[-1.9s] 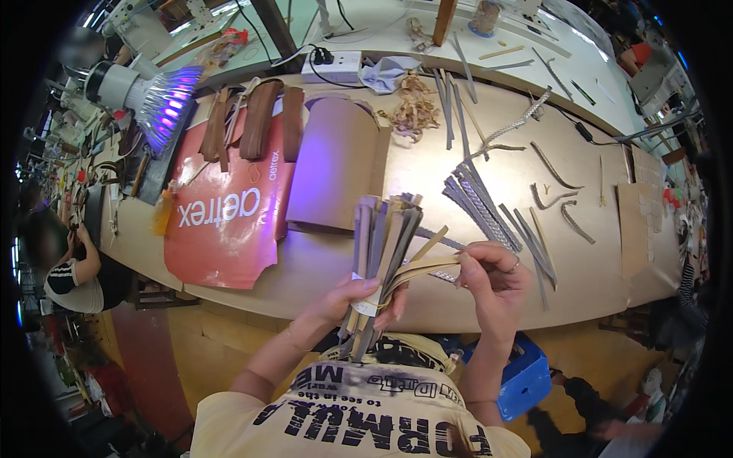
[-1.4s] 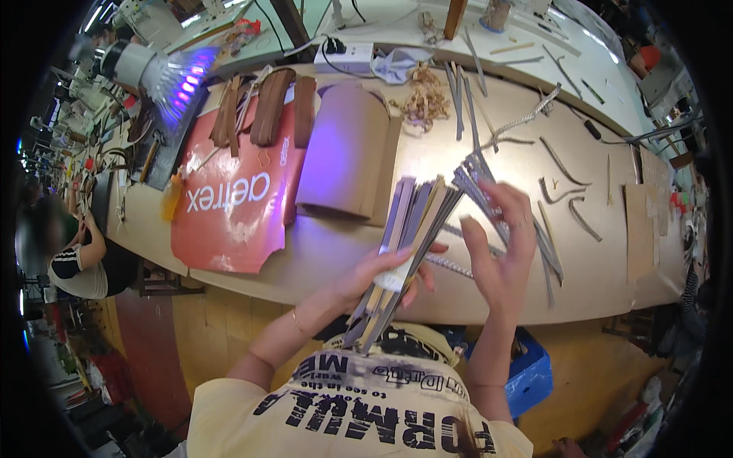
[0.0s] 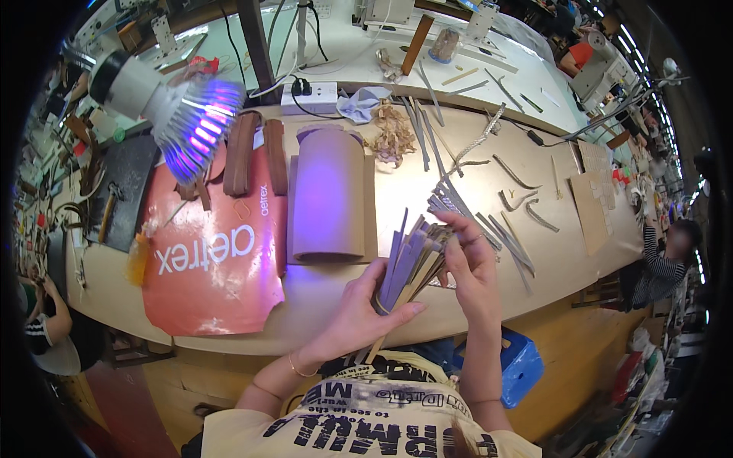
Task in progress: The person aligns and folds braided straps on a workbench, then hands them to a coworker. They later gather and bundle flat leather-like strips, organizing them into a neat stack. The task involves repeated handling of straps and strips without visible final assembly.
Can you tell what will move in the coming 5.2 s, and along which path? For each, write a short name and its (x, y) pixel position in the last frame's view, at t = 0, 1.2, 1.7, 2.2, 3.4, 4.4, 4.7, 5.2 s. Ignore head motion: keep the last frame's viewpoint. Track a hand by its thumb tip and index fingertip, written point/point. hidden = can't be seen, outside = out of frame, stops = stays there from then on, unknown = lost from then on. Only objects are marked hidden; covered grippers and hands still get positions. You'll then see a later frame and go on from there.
rubber-banded bundle of flat strips: (403, 278) (423, 244) (431, 248) (426, 264) (426, 266) (418, 268) (417, 273) (427, 275)
left hand: (421, 307)/(404, 265) (425, 215)/(425, 226) (446, 277)/(418, 246) (435, 272)/(429, 263) (442, 251)/(441, 253) (418, 263)/(424, 279) (407, 270)/(404, 283) (423, 273)/(411, 287)
right hand: (444, 241)/(442, 211) (447, 178)/(443, 169) (451, 240)/(457, 189) (449, 247)/(456, 209) (457, 239)/(467, 214) (461, 256)/(470, 245) (462, 250)/(446, 222) (471, 252)/(458, 225)

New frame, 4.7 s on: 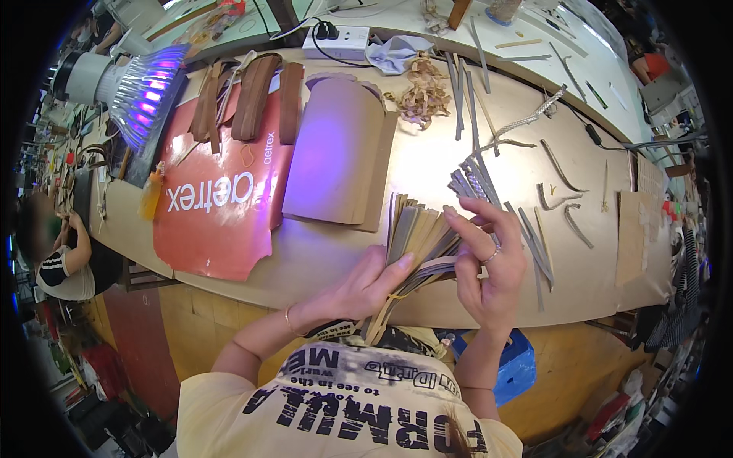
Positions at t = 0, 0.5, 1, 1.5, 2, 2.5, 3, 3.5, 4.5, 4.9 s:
rubber-banded bundle of flat strips: (409, 260) (420, 264) (417, 242) (423, 236) (433, 252) (418, 248) (416, 249) (411, 246) (412, 235) (394, 225)
pair of flat leather strips: hidden hidden hidden hidden hidden hidden hidden hidden (410, 272) (381, 293)
left hand: (402, 253)/(401, 262) (417, 261)/(406, 270) (415, 233)/(411, 254) (427, 256)/(422, 199) (414, 262)/(425, 210) (417, 268)/(418, 202) (412, 271)/(419, 212) (402, 266)/(408, 204) (395, 260)/(391, 200) (392, 256)/(363, 193)
right hand: (466, 249)/(451, 214) (478, 252)/(468, 219) (477, 225)/(465, 189) (475, 234)/(458, 204) (483, 275)/(480, 267) (457, 266)/(469, 250) (443, 260)/(457, 233) (437, 283)/(456, 277) (416, 288)/(424, 275) (395, 331)/(395, 319)

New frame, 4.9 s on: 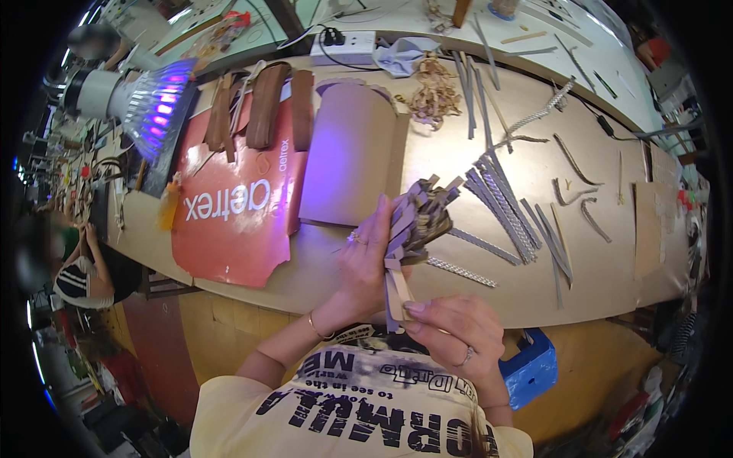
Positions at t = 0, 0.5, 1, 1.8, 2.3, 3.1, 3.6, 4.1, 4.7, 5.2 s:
rubber-banded bundle of flat strips: (410, 227) (403, 239) (401, 258) (460, 257) (460, 249) (361, 216) (383, 215) (479, 85) (521, 54) (527, 57)
small bunch of flat grey and tan strips: (552, 243) (552, 243) (552, 243) (552, 243) (537, 244) (523, 299) (416, 276) (431, 279) (439, 281) (439, 281)
pair of flat leather strips: (397, 294) (490, 307) (539, 258) (526, 252) hidden hidden hidden hidden hidden hidden
bunch of braided straps: (503, 206) (503, 206) (503, 206) (503, 206) (503, 206) (503, 206) (503, 206) (503, 206) (503, 206) (490, 191)
left hand: (409, 257)/(378, 196) (398, 263)/(378, 214) (403, 242)/(416, 256) (479, 239)/(482, 252) (478, 224)/(484, 237) (347, 177)/(388, 159) (379, 173)/(418, 165) (505, 67)/(493, 66) (532, 48)/(506, 20) outside/(582, 456)
right hand: (412, 333)/(411, 320) (551, 331)/(590, 330) (567, 292)/(570, 293) (532, 277)/(547, 272) (536, 272)/(548, 268) (515, 300)/(520, 296) (435, 290)/(440, 280) (458, 278)/(469, 261) (484, 275)/(494, 261) (498, 218)/(510, 198)

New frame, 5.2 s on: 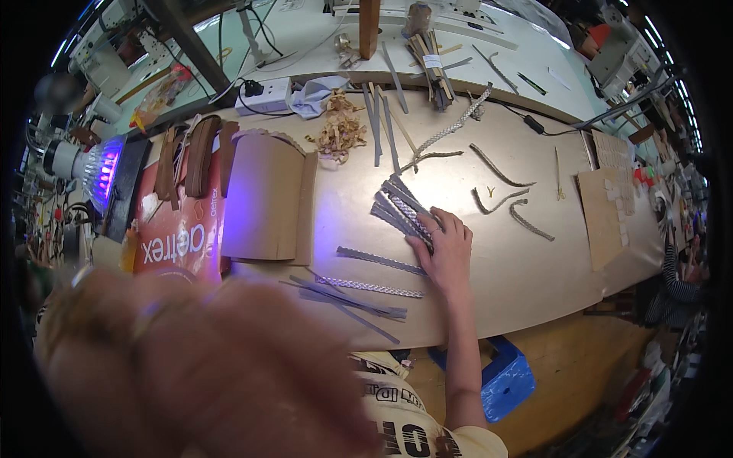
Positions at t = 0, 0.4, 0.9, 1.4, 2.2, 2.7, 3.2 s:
bunch of braided straps: (405, 213) (444, 206) (455, 223) (509, 252) (512, 270) stops
silver braided strap: (369, 287) (369, 287) (369, 287) (369, 287) (389, 274) (390, 258) (375, 255)
right hand: (417, 238)/(427, 216) (458, 234)/(466, 216) (470, 254)/(477, 243) (510, 273)/(527, 257) (482, 289)/(493, 277) (368, 304)/(374, 291) (363, 315)/(367, 307)

